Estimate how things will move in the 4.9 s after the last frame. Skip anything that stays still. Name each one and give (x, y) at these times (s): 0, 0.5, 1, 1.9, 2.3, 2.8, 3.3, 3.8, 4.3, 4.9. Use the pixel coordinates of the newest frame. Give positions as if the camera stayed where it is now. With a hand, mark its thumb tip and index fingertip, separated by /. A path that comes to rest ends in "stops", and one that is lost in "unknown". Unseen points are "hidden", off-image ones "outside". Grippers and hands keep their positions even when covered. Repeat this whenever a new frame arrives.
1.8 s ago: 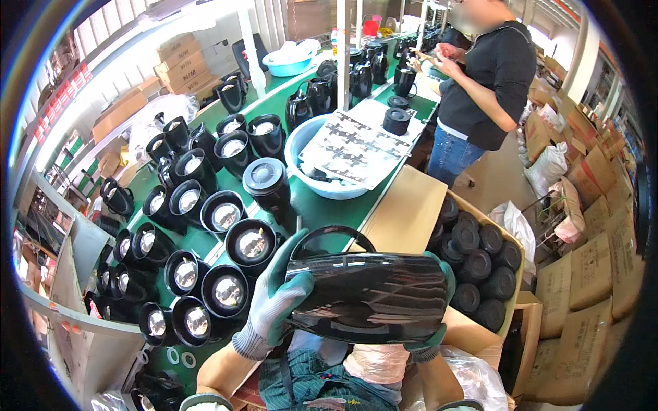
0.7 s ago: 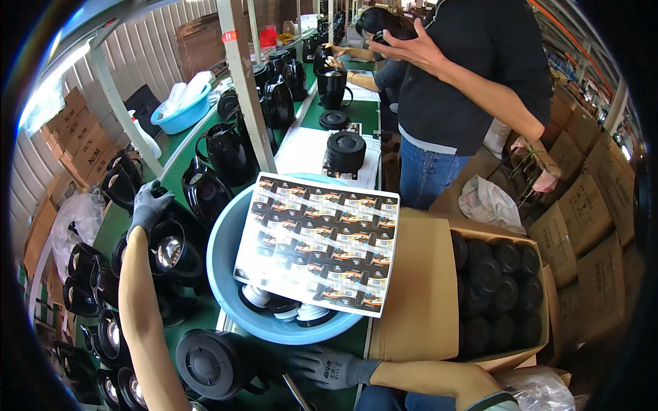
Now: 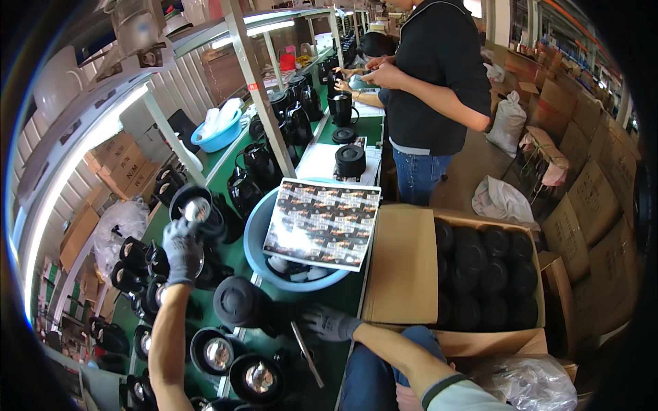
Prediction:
black thermos jug: (198, 214) (309, 386) (402, 407) (346, 390) (373, 403) outside outside outside outside outside
round black base cap: hidden (474, 259) (474, 259) (478, 258) (429, 392) outside (458, 410) outside outside (438, 397)
left hand: (200, 243)/(195, 223) outside outside/(325, 398) outside/(344, 397) (349, 407)/(359, 389) outside/(345, 404) outside/(323, 398) outside/(323, 409) outside/(332, 409) outside/(328, 402)
right hand: (316, 334)/(305, 324) outside/(327, 402) outside/(463, 409) (460, 268)/(476, 243) outside/(424, 374) outside/(430, 392) outside/(437, 383) outside/(431, 368) outside (433, 397)/(416, 355)

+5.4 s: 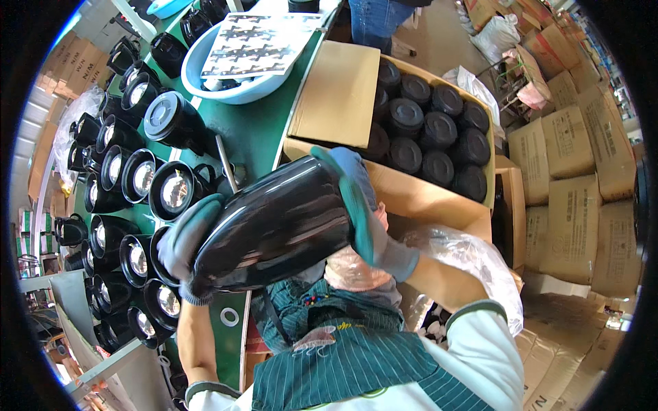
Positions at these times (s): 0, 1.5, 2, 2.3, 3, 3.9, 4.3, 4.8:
black thermos jug: (272, 226) (345, 227) (341, 214) (304, 203) (143, 33) (172, 56) stops
black thermos jug: (141, 96) (141, 96) (141, 96) (141, 96) (141, 96) (144, 79) (104, 71) (201, 187)
round black base cap: (339, 200) hidden (429, 192) (399, 168) hidden hidden hidden hidden
left hand: (215, 229)/(200, 197) (279, 309)/(293, 195) (230, 228)/(249, 187) (197, 234)/(183, 173) (148, 30)/(128, 18) (153, 95)/(144, 85) (114, 101)/(110, 86) (212, 242)/(208, 217)
right hand: (343, 215)/(330, 169) (362, 188)/(331, 178) (381, 184)/(374, 162) (349, 174)/(338, 156) (247, 162)/(240, 150) (253, 163)/(240, 146) (237, 140)/(228, 127) (272, 238)/(257, 196)

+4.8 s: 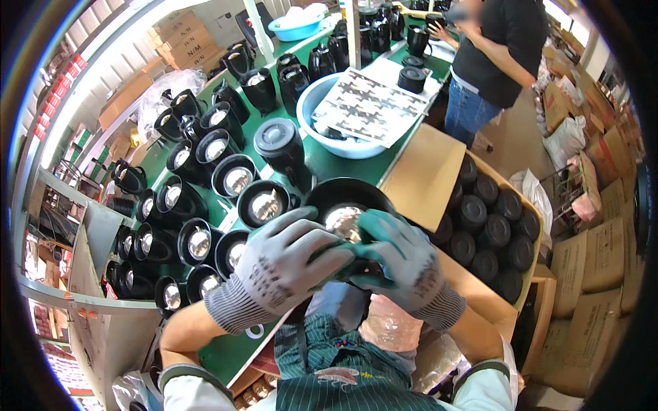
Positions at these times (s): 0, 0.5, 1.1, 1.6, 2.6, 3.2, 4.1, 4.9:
black thermos jug: (347, 221) (350, 286) (339, 290) (348, 299) (347, 276) (359, 274) (343, 287) (342, 278)
round black base cap: (484, 264) (484, 264) (491, 262) (408, 306) (407, 278) (433, 283) (404, 297) (417, 294)
left hand: (322, 261)/(332, 243) (305, 266)/(320, 261) (315, 267)/(334, 265) (327, 314)/(342, 282) (297, 252)/(321, 251) (338, 276)/(343, 248) (288, 270)/(304, 258) (305, 257)/(309, 242)
right hand: (360, 277)/(368, 243) (396, 349)/(408, 325) (475, 269)/(510, 243) (391, 351)/(417, 272) (394, 308)/(411, 243) (417, 308)/(432, 251) (392, 320)/(411, 249) (399, 345)/(422, 266)

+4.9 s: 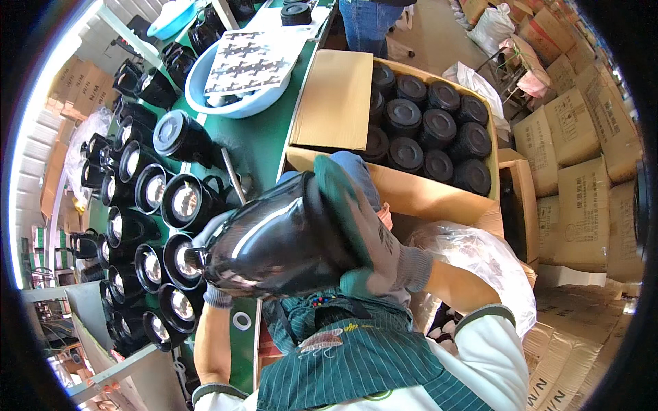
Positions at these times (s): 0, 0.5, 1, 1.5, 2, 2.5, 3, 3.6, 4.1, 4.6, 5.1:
black thermos jug: (276, 238) (292, 247) (295, 235) (258, 239) (100, 119) (166, 104) (168, 96) stops
black thermos jug: (156, 88) (156, 88) (156, 88) (156, 88) (156, 88) (156, 88) (153, 80) (129, 118) (334, 196) (294, 222) (270, 216)
round black base cap: (335, 228) (358, 239) (357, 213) (288, 224) (125, 83) hidden hidden hidden hidden hidden hidden
left hand: (233, 233)/(233, 216) (239, 234)/(239, 218) (241, 231)/(236, 208) (247, 217)/(244, 195) (97, 167)/(96, 162) (158, 99)/(150, 100) (143, 94)/(144, 85) (99, 152)/(97, 127) (237, 234)/(231, 196) (262, 227)/(268, 212) (262, 226)/(274, 213)
right hand: (342, 293)/(327, 194) (355, 282)/(354, 179) (354, 207)/(348, 194) (293, 293)/(276, 170) (271, 162)/(272, 139) (255, 154)/(252, 140) (257, 159)/(253, 141) (212, 154)/(199, 109) (362, 247)/(382, 207) (370, 238)/(364, 209) (395, 124)/(404, 95)

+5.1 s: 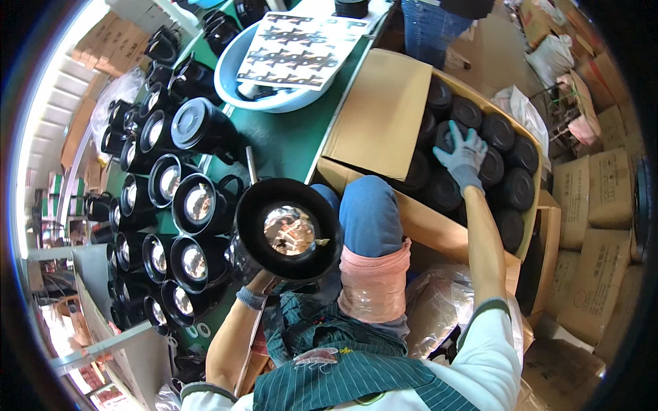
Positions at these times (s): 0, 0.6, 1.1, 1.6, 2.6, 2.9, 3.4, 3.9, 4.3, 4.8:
black thermos jug: (285, 233) (283, 275) (299, 283) (295, 274) (283, 284) (272, 264) (284, 268) (297, 305) (290, 312) (323, 272)
round black base cap: (452, 139) (294, 323) (308, 345) (343, 297) (305, 357) (292, 347) (356, 289) outside outside (390, 367)
left hand: (274, 245)/(289, 231) (272, 260)/(293, 244) (282, 276)/(298, 254) (253, 268)/(247, 249) (244, 273)/(241, 254) (241, 257)/(234, 235) (233, 264)/(229, 238) (262, 303)/(271, 257) (201, 319)/(227, 258) (258, 409)/(194, 276)
right hand: (437, 150)/(453, 120) (326, 345)/(300, 283) (340, 362)/(316, 313) (346, 331)/(362, 235) (341, 360)/(326, 258) (327, 343)/(330, 245) (364, 286)/(353, 235) (337, 396)/(318, 362) (346, 400)/(353, 339) (390, 274)/(404, 222)

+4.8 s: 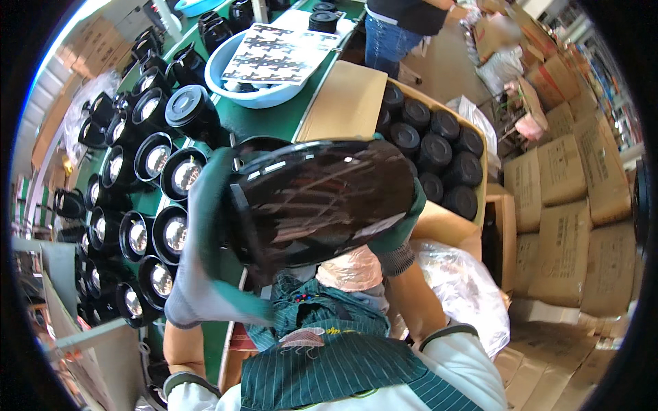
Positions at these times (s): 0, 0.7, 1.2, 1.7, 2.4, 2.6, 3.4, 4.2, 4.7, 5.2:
black thermos jug: (317, 202) (291, 167) (161, 24) (174, 42) stops
black thermos jug: (152, 84) (152, 84) (152, 84) (152, 84) (120, 40) (120, 46) (306, 219) (274, 220) (272, 237) (272, 239)
round black base cap: hidden hidden hidden hidden hidden hidden (433, 168) (401, 165) (341, 205) (336, 217)
left hand: (280, 304)/(227, 158) (249, 209)/(240, 163) (158, 32)/(145, 20) (171, 50)/(167, 44) (111, 52)/(109, 44) (97, 68)/(96, 53) (273, 245)/(265, 205) (266, 229)/(275, 208) (243, 234)/(256, 220) (239, 234)/(236, 216)
right hand: (374, 197)/(377, 162) (318, 134)/(287, 135) (255, 151)/(251, 140) (260, 154)/(252, 140) (254, 145)/(252, 135) (242, 123)/(241, 106) (354, 270)/(369, 238) (387, 177)/(413, 151) (343, 281)/(336, 178) (337, 267)/(333, 187)

